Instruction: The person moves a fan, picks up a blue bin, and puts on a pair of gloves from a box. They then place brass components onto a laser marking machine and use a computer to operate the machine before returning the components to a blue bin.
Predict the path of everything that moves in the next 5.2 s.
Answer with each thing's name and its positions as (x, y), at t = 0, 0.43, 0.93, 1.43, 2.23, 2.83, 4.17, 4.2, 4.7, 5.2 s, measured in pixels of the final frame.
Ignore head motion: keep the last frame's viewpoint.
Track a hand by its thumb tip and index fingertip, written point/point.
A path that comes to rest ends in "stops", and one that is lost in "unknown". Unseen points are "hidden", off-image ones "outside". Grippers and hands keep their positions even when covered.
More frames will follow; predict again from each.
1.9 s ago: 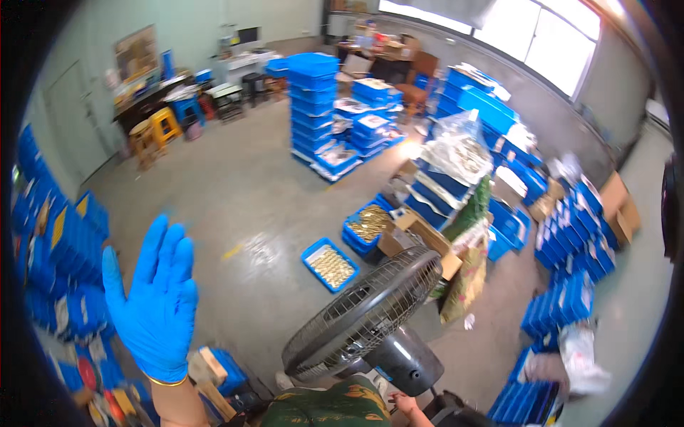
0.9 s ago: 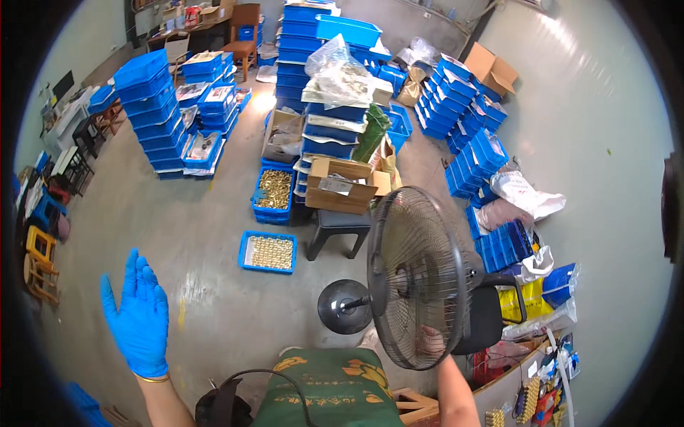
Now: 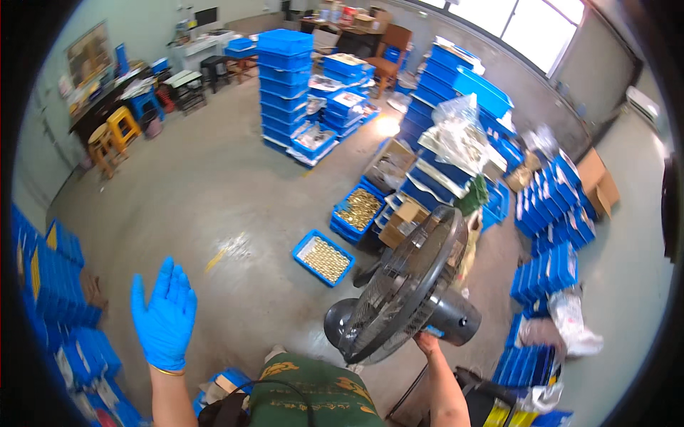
black pedestal fan: (406, 297) (406, 301) (348, 289) (321, 292) (277, 273) (278, 269) (332, 231) (332, 231) hidden hidden
left hand: (137, 281)/(165, 261) (149, 363)/(161, 341) (154, 388)/(163, 368) (156, 412)/(160, 390) outside/(160, 409) outside (89, 287)/(96, 270) (83, 276)/(91, 260) unknown
right hand: (405, 334)/(409, 324) (413, 326)/(415, 313) (366, 318)/(373, 304) (337, 330)/(337, 314) (283, 306)/(295, 307) (286, 312)/(295, 305) (349, 335)/(348, 334) (344, 339)/(343, 338) (283, 309)/(285, 311) (263, 187)/(265, 193)

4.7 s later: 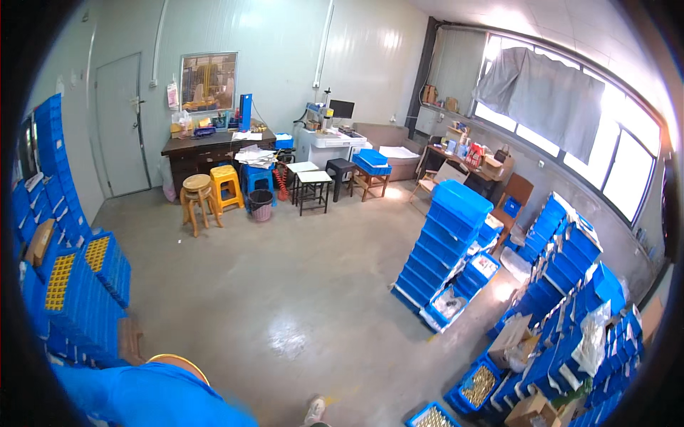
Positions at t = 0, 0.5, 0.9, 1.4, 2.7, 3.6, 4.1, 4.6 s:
black plastic stool: (341, 176) (341, 176) (341, 176) (341, 176) (342, 174) (385, 199) stops
small blue bin lined with newspaper: (373, 157) (373, 157) (373, 157) (373, 157) (373, 157) (375, 149) (356, 146) (316, 167)
right hand: outside (394, 361)/(392, 365) (372, 341)/(372, 335) (385, 218)/(385, 221) (361, 189)/(352, 191) (386, 174)/(381, 181) (379, 166)/(377, 169) (319, 183)/(319, 187)

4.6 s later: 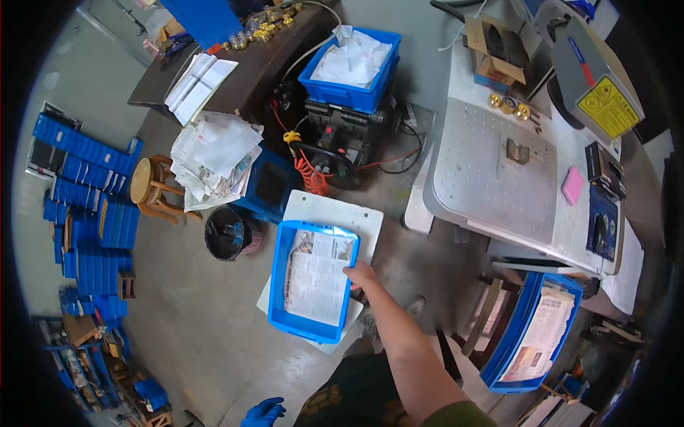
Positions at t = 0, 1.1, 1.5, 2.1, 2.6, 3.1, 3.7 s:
small blue bin lined with newspaper: (314, 281) (325, 255) stops
blue tray covered with torn newspaper: (540, 333) (526, 304) (529, 305) (515, 290) (519, 289) (525, 344) (476, 408)
large blue bin lined with newspaper: (532, 333) (526, 306) (525, 297) stops
left hand: (279, 405)/(283, 399) (487, 279)/(486, 269) (511, 269)/(516, 246) (512, 250)/(507, 233) (510, 244)/(501, 229) (503, 324)/(480, 319) (435, 400)/(423, 394)
right hand: (345, 271)/(350, 269) (471, 351)/(467, 349) (475, 338)/(465, 337) (483, 321)/(466, 328) (491, 328)/(476, 327) (508, 372)/(493, 374) (497, 410)/(493, 410)

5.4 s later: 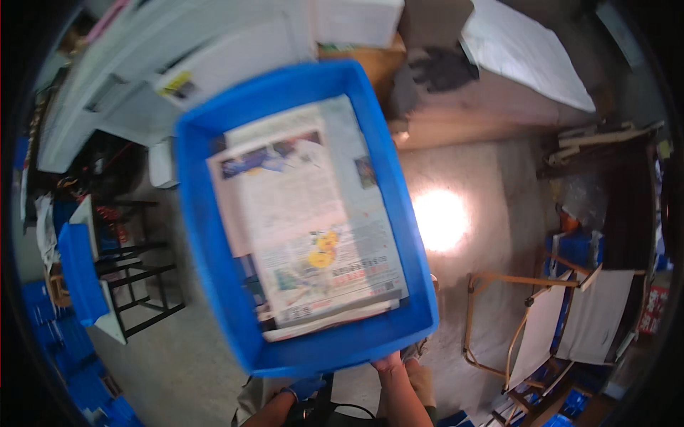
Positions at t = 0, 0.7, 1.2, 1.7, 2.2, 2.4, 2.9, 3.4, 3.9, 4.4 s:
large blue bin lined with newspaper: (307, 219) (358, 243) stops
white cabinet door: (219, 69) (219, 69) (235, 111) (217, 96) (256, 64) stops
left hand: (317, 383)/(322, 374) (252, 381)/(257, 365) (205, 360)/(209, 344) (174, 344)/(184, 336) (141, 300)/(149, 297) (136, 296)/(143, 294) (135, 288)/(142, 287) (133, 280)/(146, 285) (132, 290)/(140, 288) (134, 281)/(142, 276)
right hand: (411, 348)/(397, 341) (318, 235)/(330, 221) (289, 181)/(302, 153) (242, 183)/(254, 168) (289, 91)/(305, 90) (294, 81)/(315, 80) (299, 68)/(323, 63) (285, 88)/(304, 85) (284, 80)/(318, 68) (273, 79)/(300, 75)

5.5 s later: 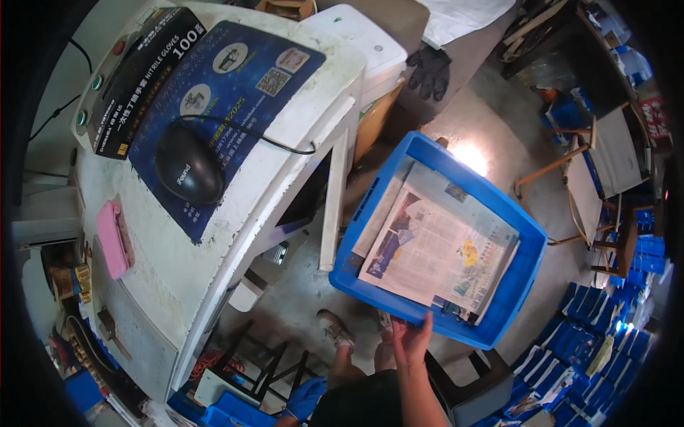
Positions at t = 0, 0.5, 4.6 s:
large blue bin lined with newspaper: (440, 241) (412, 226) hidden
left hand: (324, 388)/(324, 380) (295, 378)/(296, 370) unknown
right hand: (427, 312)/(411, 304) (400, 293)/(393, 281) outside

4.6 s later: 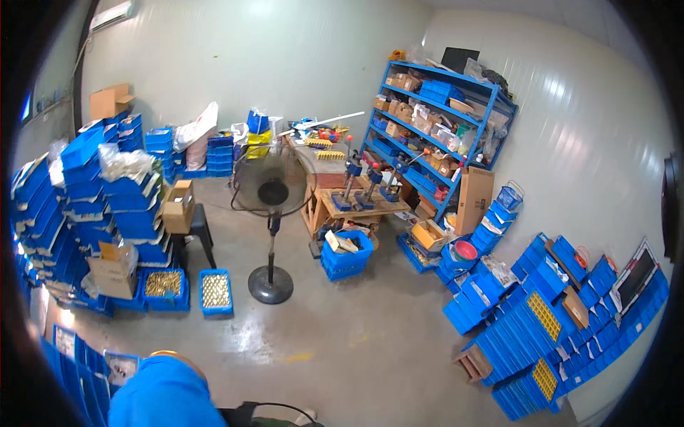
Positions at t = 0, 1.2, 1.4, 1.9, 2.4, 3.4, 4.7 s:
right hand: outside (407, 312)/(407, 316) (381, 289)/(382, 294) (331, 267)/(328, 273) (336, 231)/(334, 236) (335, 155)/(335, 159) (308, 116)/(308, 117)

